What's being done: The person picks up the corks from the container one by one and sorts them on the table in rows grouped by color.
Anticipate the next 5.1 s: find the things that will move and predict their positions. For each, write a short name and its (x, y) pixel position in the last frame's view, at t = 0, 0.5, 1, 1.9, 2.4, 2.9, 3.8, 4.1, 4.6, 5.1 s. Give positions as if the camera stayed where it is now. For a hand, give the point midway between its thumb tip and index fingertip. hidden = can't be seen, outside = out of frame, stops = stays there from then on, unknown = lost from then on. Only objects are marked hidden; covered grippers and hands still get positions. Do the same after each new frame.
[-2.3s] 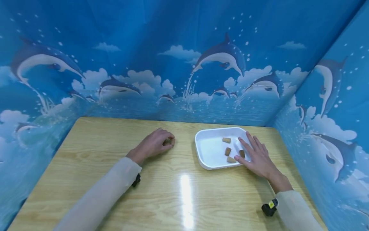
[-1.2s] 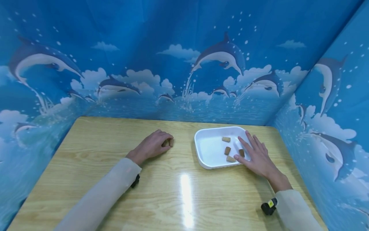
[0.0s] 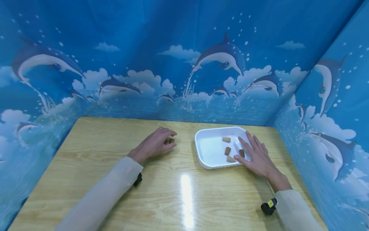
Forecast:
dark brown cork: (228, 151) (228, 151) (228, 151) (228, 151) (228, 151) (227, 151) (215, 140) (203, 137) (174, 140) (154, 147)
left hand: (176, 140) (189, 137) (209, 141) (225, 148) (228, 151) (226, 154) (215, 144) (203, 137) (174, 141) (153, 148)

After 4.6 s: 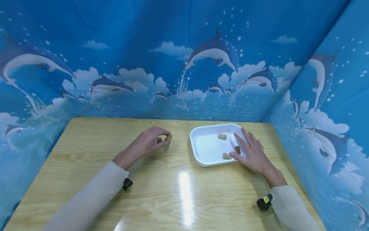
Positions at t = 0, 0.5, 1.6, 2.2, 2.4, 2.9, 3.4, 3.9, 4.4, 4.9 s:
dark brown cork: (169, 139) (149, 146) (138, 157) stops
left hand: (169, 139) (148, 147) (138, 157) (137, 156) (137, 156) (137, 156) (138, 154) (140, 154) (142, 152) (153, 150)

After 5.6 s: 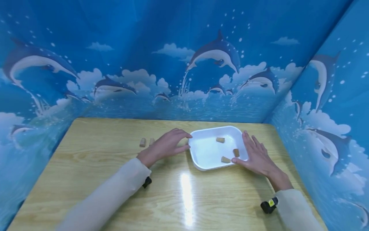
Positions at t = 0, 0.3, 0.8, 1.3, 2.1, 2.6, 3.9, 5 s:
light tan cork: (225, 160) (225, 160) (225, 160) (225, 160) (228, 158) (226, 158) (193, 143) (155, 150)
left hand: (191, 142) (204, 142) (218, 148) (225, 156) (228, 161) (224, 159) (195, 144) (157, 151)

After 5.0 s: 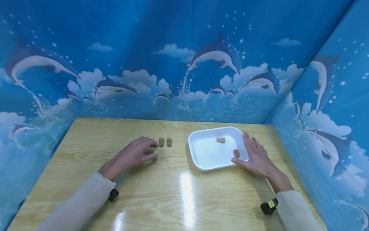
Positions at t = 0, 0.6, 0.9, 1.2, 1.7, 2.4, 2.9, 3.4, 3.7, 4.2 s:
light tan cork: (156, 151) (149, 155) stops
left hand: (157, 152) (151, 156) (150, 158) (149, 158) (151, 158) stops

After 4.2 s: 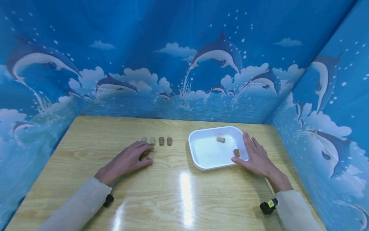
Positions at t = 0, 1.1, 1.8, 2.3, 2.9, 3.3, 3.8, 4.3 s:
left hand: (152, 155) (190, 141) (213, 141) (221, 142) (225, 145) (222, 143) (219, 143) (216, 147)

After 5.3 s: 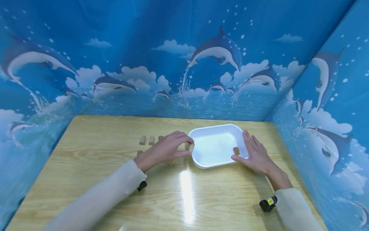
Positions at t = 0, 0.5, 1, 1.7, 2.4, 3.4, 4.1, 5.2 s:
light tan cork: (191, 147) (169, 148) (162, 152) (160, 153) (160, 154) hidden hidden (160, 154)
left hand: (192, 149) (170, 149) (162, 153) (160, 154) (160, 154) (175, 145) (199, 140) (226, 147)

